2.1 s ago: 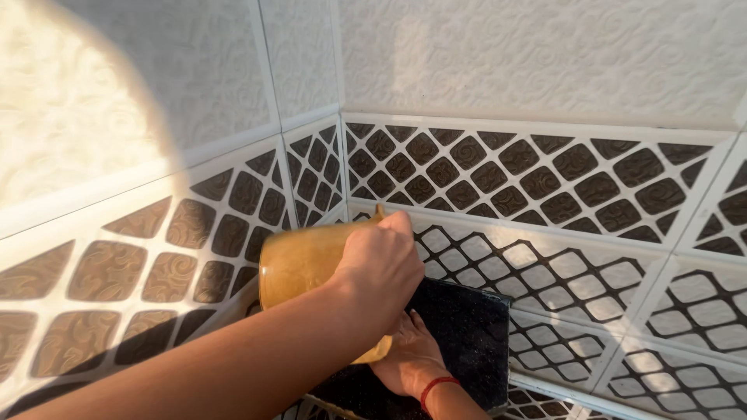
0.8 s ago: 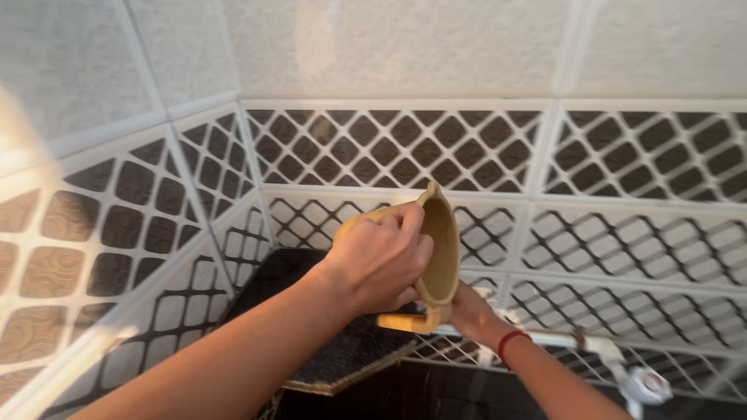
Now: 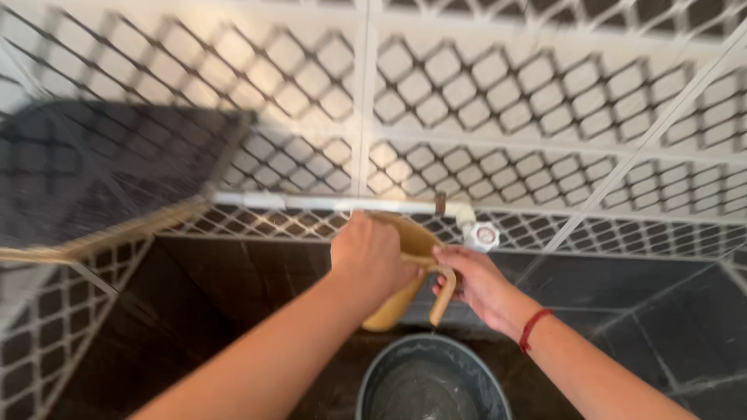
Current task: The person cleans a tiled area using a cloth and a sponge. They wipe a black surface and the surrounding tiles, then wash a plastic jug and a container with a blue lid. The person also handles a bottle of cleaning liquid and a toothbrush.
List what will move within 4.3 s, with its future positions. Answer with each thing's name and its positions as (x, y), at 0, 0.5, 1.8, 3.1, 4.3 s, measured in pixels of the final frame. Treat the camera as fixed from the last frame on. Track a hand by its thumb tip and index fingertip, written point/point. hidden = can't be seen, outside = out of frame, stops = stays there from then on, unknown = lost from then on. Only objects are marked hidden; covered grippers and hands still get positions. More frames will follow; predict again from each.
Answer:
yellow plastic jug: (403, 268) (474, 380) (479, 363) (355, 195) outside
left hand: (420, 275)/(382, 248) (482, 407)/(454, 389) (476, 382)/(461, 370) (367, 158)/(302, 136) outside
right hand: (437, 249)/(434, 259) (493, 384)/(493, 373) (494, 382)/(503, 364) (413, 129)/(414, 94) (39, 257)/(46, 224)

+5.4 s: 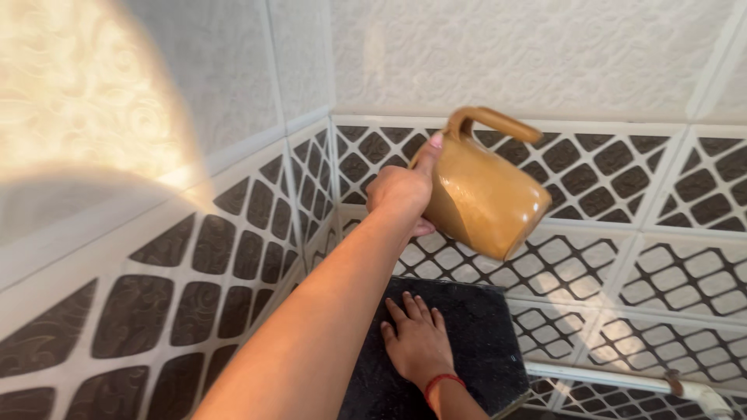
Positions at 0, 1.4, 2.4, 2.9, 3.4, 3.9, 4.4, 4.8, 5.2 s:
yellow plastic jug: (481, 196) (436, 266) outside outside outside outside hidden hidden hidden
left hand: (443, 132)/(414, 194) (483, 247)/(413, 269) outside outside outside (554, 374)/(583, 325) (334, 326)/(323, 307) (361, 298)/(339, 279) (445, 309)/(440, 287)
right hand: (386, 324)/(391, 299) (490, 391)/(477, 346) outside outside outside (562, 372)/(553, 336) (349, 345)/(356, 318) (369, 313)/(374, 288) (456, 308)/(464, 287)

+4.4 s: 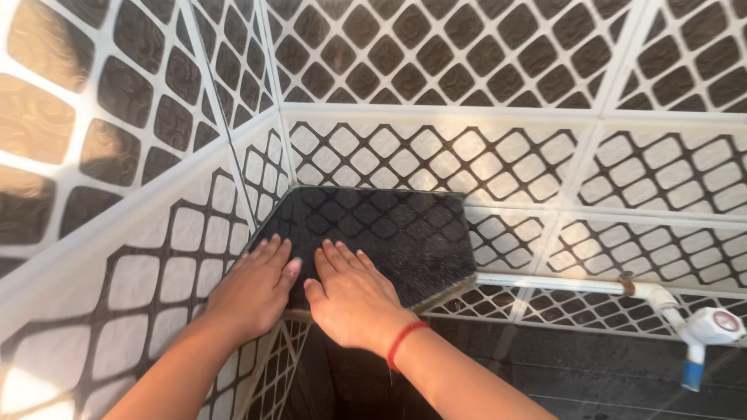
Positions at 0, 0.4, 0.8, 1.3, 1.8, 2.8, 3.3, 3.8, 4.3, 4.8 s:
left hand: (297, 261)/(284, 240) (331, 229)/(305, 208) (431, 237)/(425, 213) (300, 216)/(300, 200) (334, 195)/(299, 189) (438, 224)/(450, 214) (422, 206)/(420, 197) (315, 223)/(291, 211) (448, 229)/(430, 213) (532, 280)/(503, 285)
right hand: (312, 282)/(323, 251) (339, 244)/(346, 216) (444, 236)/(454, 212) (304, 235)/(309, 209) (333, 217)/(341, 195) (434, 242)/(465, 211) (422, 228)/(437, 183) (312, 249)/(333, 218) (439, 256)/(431, 224) (515, 311)/(508, 313)

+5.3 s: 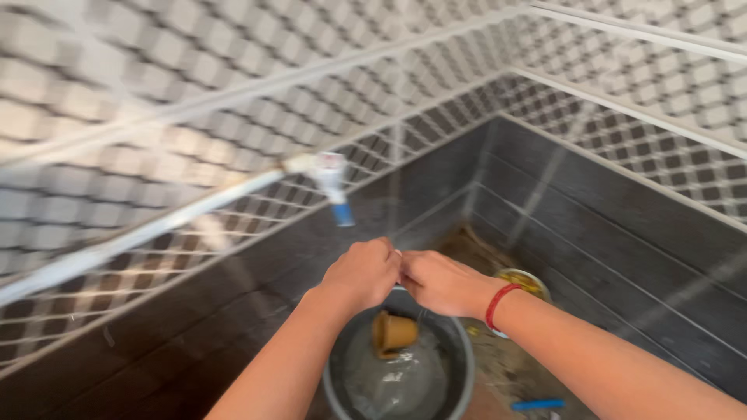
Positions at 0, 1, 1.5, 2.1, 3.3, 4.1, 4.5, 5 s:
mustard-brown cloth: hidden outside outside outside outside outside (707, 131) (143, 252)
left hand: (394, 253)/(386, 263) (742, 351)/outside (710, 388)/(720, 373) (671, 391)/(686, 373) outside (641, 201)/(622, 175) (598, 217)/(527, 211) outside
right hand: (405, 278)/(395, 278) outside outside/(723, 407) outside outside outside outside (382, 127)/(377, 107)

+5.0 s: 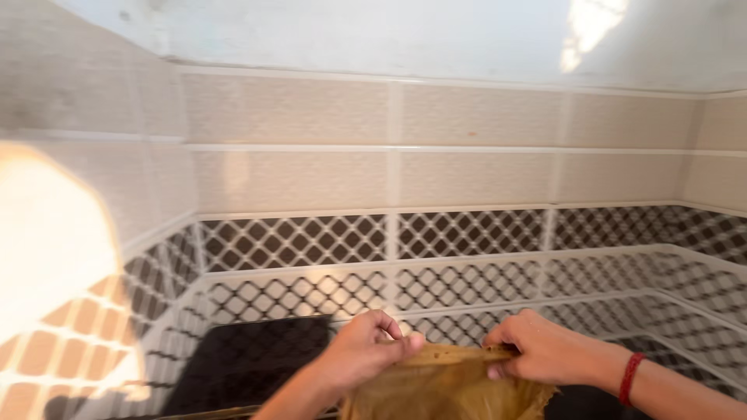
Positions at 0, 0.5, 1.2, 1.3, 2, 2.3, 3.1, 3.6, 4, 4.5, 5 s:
mustard-brown cloth: (444, 385) (299, 284) (267, 351) (271, 345) (250, 365) (248, 352) (292, 360) (222, 399) (232, 373) (243, 356) (286, 346)
left hand: (413, 347)/(398, 349) (243, 256)/(238, 253) (261, 331)/(244, 326) (267, 340)/(250, 330) (238, 374)/(224, 356) (243, 353)/(231, 338) (304, 360)/(287, 343) (215, 408)/(204, 384) (225, 375)/(212, 359) (241, 352)/(229, 342) (294, 343)/(278, 331)
right hand: (494, 374)/(495, 367) (357, 228)/(339, 225) (277, 339)/(278, 317) (279, 346)/(279, 324) (244, 370)/(245, 350) (251, 355)/(251, 344) (313, 366)/(313, 350) (223, 409)/(224, 395) (231, 376)/(231, 365) (246, 354)/(247, 349) (300, 347)/(299, 338)

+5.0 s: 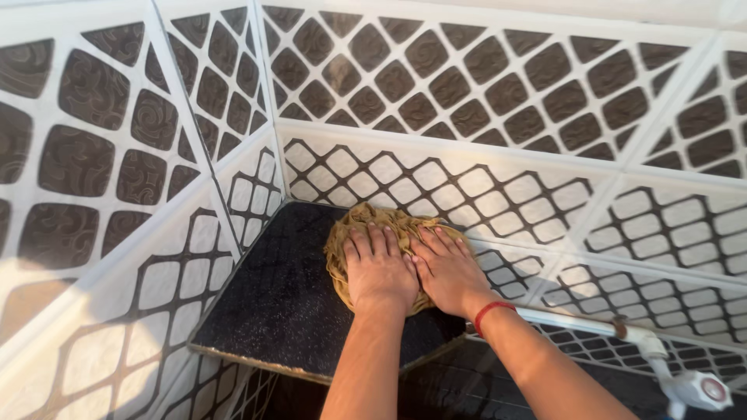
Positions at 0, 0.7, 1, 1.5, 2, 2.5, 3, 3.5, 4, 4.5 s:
mustard-brown cloth: (394, 251) (344, 316) (311, 282) (313, 243) (320, 56) (331, 178) (416, 73) (387, 209) hidden hidden
left hand: (409, 255)/(385, 225) (330, 336)/(323, 290) (296, 291)/(287, 255) (303, 241)/(302, 230) (289, 20)/outside (300, 167)/(292, 136) (391, 50)/(383, 20) (377, 189)/(396, 169) (182, 85)/(197, 44) (198, 270)/(189, 242)
right hand: (416, 258)/(414, 238) (344, 342)/(350, 306) (303, 298)/(310, 268) (323, 246)/(314, 228) (329, 18)/outside (344, 176)/(300, 151) (445, 10)/outside (420, 179)/(394, 158) (167, 106)/(199, 57) (213, 258)/(212, 249)

